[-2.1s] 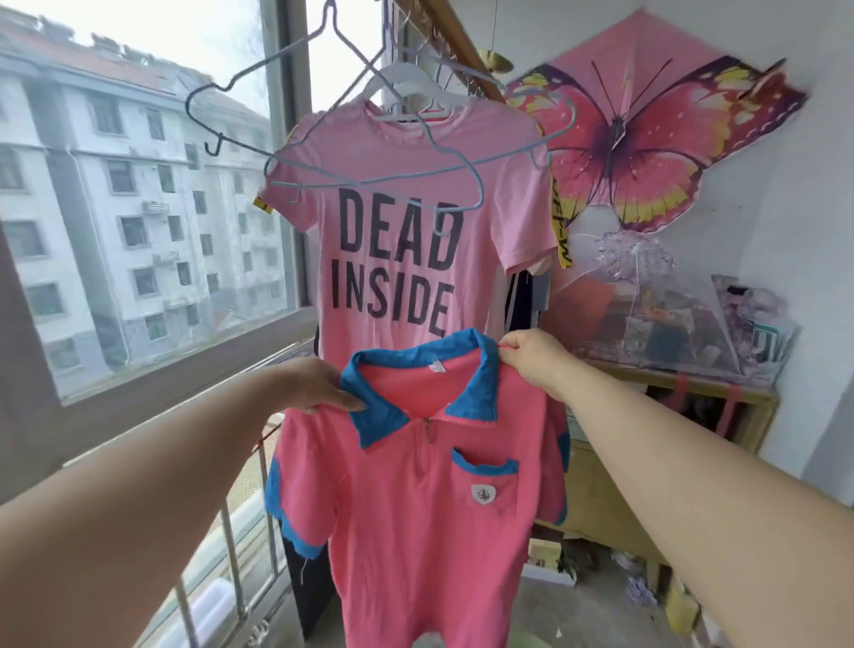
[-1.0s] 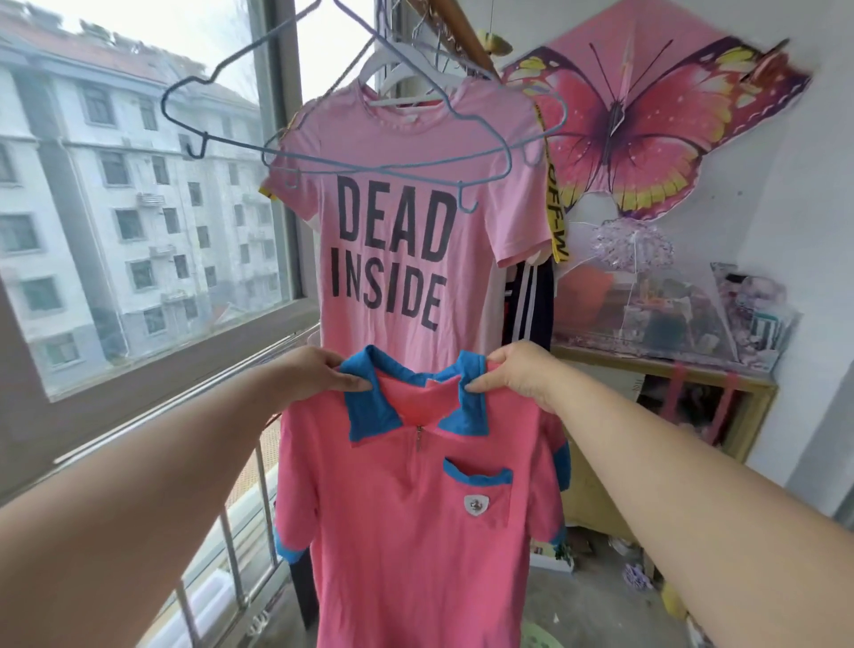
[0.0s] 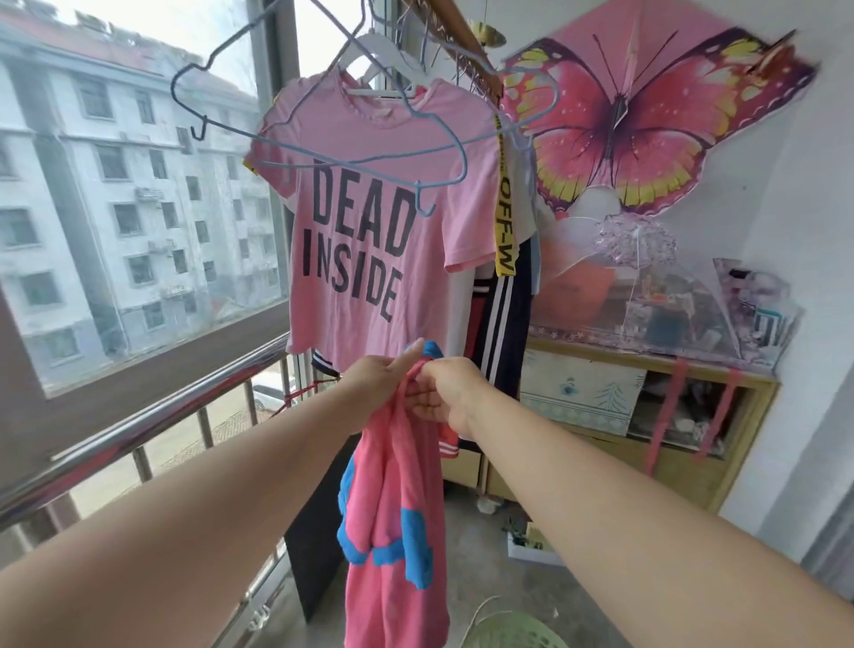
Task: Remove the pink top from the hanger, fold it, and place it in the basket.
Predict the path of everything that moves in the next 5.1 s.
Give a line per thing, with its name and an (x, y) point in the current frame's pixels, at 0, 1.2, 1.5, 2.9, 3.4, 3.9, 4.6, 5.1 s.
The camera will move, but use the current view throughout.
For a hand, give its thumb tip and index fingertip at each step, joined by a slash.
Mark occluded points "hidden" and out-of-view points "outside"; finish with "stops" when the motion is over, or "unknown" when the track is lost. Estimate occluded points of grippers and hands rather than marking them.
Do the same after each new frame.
pink top with blue collar: (396, 505) (428, 494) (413, 515) (516, 549) (527, 617) (517, 542) (474, 570) (470, 590)
left hand: (423, 344)/(416, 382) (350, 436)/(356, 432) (335, 413)/(350, 416) (513, 433)/(502, 436) (464, 452)/(455, 455) (461, 464)/(490, 475) (444, 481)/(454, 472) (432, 470)/(430, 468)
right hand: (418, 378)/(403, 378) (402, 378)/(408, 369) (425, 418)/(438, 421) (545, 596)/(509, 560) (565, 522)/(537, 500) (551, 508)/(537, 490) (542, 538)/(553, 532) (562, 527)/(568, 523)

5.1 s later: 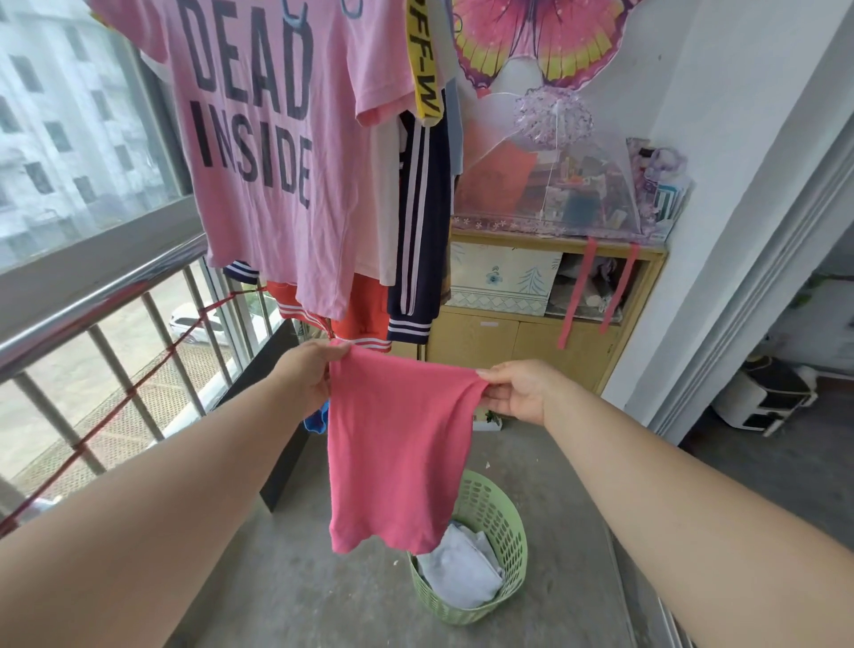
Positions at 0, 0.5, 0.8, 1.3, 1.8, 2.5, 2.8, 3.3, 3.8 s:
pink top with blue collar: (398, 445) (429, 424) (454, 448) (477, 482) (488, 512) (478, 481) (465, 505) (470, 523) (470, 523)
left hand: (351, 350)/(350, 349) (385, 367)/(372, 339) (410, 383)/(417, 359) (461, 438)/(459, 428) (463, 499)/(464, 493) (448, 481)/(457, 480) (441, 538)/(451, 530) (442, 525)/(447, 517) (452, 478)/(452, 472)
right hand: (474, 381)/(479, 377) (502, 363)/(511, 356) (531, 382)/(509, 369) (546, 420)/(521, 420) (519, 504)/(516, 488) (514, 481)/(508, 483) (519, 536)/(505, 544) (502, 522)/(495, 527) (501, 465)/(490, 466)

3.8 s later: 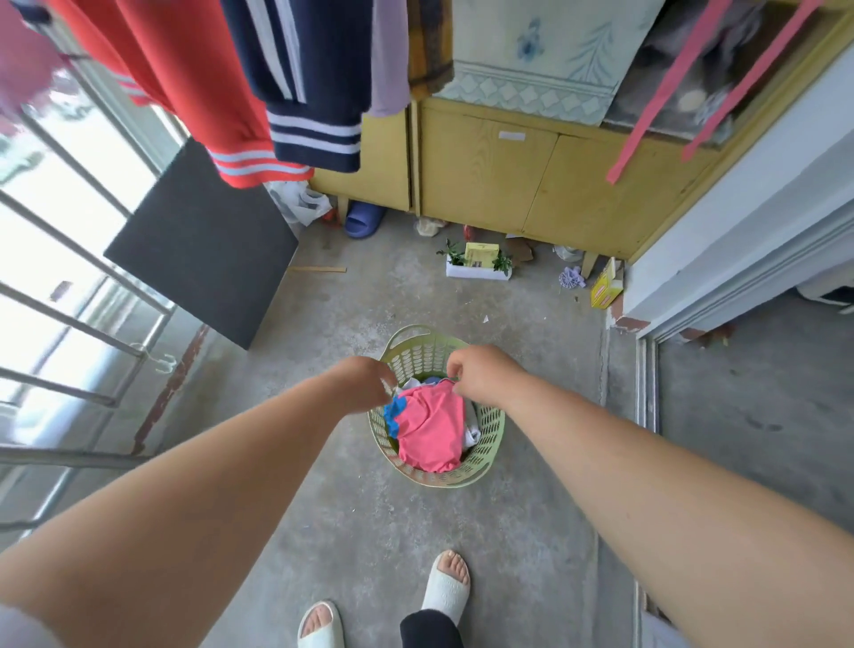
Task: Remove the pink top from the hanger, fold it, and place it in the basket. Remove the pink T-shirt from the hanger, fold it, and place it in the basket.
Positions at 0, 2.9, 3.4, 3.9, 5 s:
light pink printed T-shirt: (24, 67) hidden hidden hidden outside

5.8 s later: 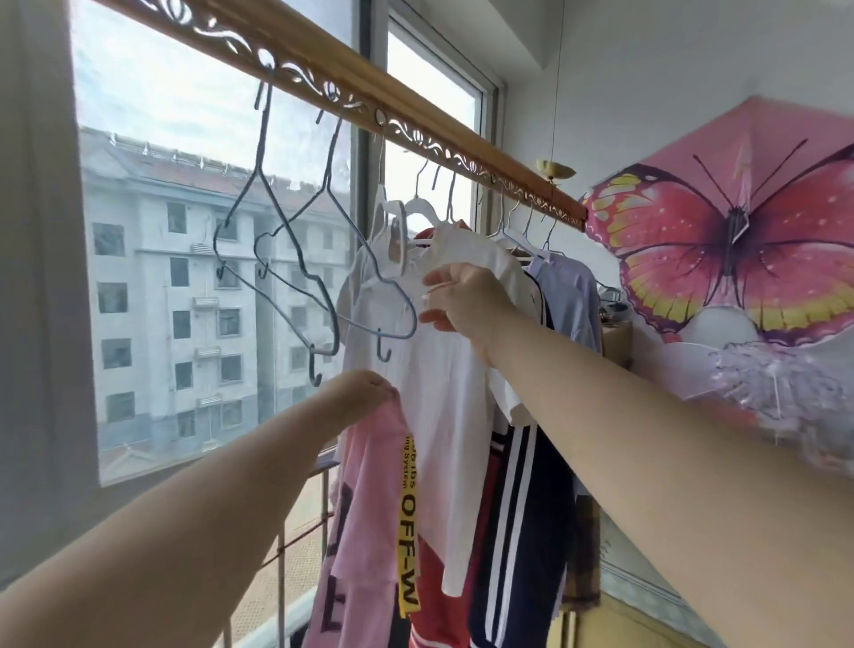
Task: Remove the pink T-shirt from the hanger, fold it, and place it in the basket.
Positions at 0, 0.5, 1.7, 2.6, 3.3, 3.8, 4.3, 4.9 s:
light pink printed T-shirt: (370, 521) (414, 575) (493, 642) outside outside outside outside outside
left hand: (386, 391)/(390, 393) (421, 432)/(435, 434) (402, 535)/(399, 533) (502, 551)/(486, 570) (582, 622)/(585, 629) outside/(577, 631) (499, 604)/(527, 623) (563, 546)/(554, 573)
right hand: (434, 297)/(424, 285) (443, 451)/(431, 446) (555, 454)/(536, 460) (645, 598)/(645, 610) (590, 614)/(572, 607) outside/(567, 566) (573, 600)/(578, 621) (611, 601)/(586, 599)

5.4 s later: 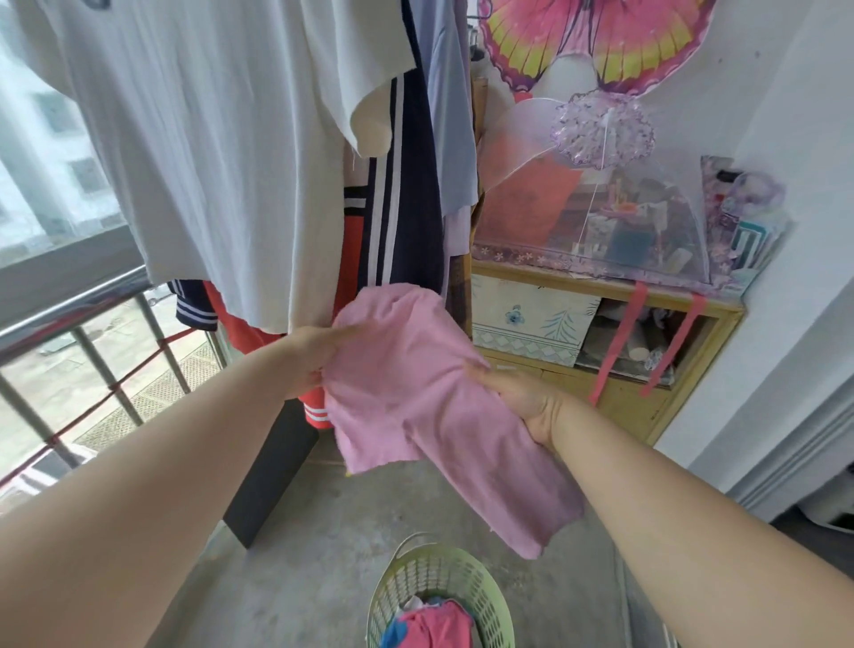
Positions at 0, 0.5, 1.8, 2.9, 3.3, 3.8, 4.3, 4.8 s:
light pink printed T-shirt: (434, 401) (449, 446) (430, 413) (449, 467) (453, 470) (471, 440) (464, 419) (480, 455)
left hand: (383, 322)/(355, 335) (406, 363)/(449, 413) (401, 383)/(402, 345) (436, 421)/(418, 417) (449, 387)/(439, 380) (425, 437)/(405, 358) (395, 387)/(411, 392) (447, 425)/(445, 434)
right hand: (455, 369)/(448, 396) (468, 337)/(442, 365) (473, 375)/(480, 351) (514, 415)/(498, 419) (444, 414)/(465, 415) (459, 363)/(462, 373) (474, 387)/(477, 379) (446, 385)/(465, 388)

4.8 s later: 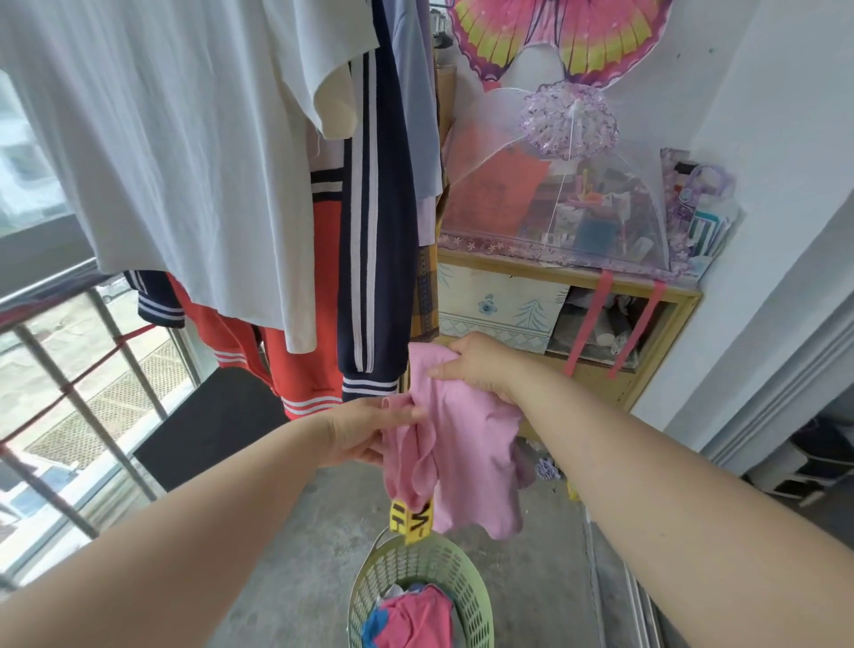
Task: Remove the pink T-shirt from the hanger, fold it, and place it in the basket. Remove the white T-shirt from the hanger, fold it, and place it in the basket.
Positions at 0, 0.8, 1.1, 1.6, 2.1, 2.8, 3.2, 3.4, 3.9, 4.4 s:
light pink printed T-shirt: (456, 441) (401, 495) (391, 546) (423, 613) (427, 631) (427, 631) (427, 631) (427, 631) hidden hidden
left hand: (424, 412)/(423, 421) (382, 470)/(385, 477) (391, 514)/(391, 521) (416, 583)/(416, 582) (396, 586)/(388, 600) (432, 545)/(429, 549) (431, 484)/(437, 479) (416, 433)/(426, 431) (326, 317)/(335, 315) (264, 100)/(150, 7)
right hand: (423, 373)/(441, 376) (453, 466)/(430, 469) (455, 520)/(441, 513) (464, 574)/(454, 566) (470, 592)/(461, 590) (457, 554)/(457, 536) (442, 459)/(444, 459) (426, 410)/(425, 411) (329, 280)/(322, 272) (269, 165)/(224, 151)

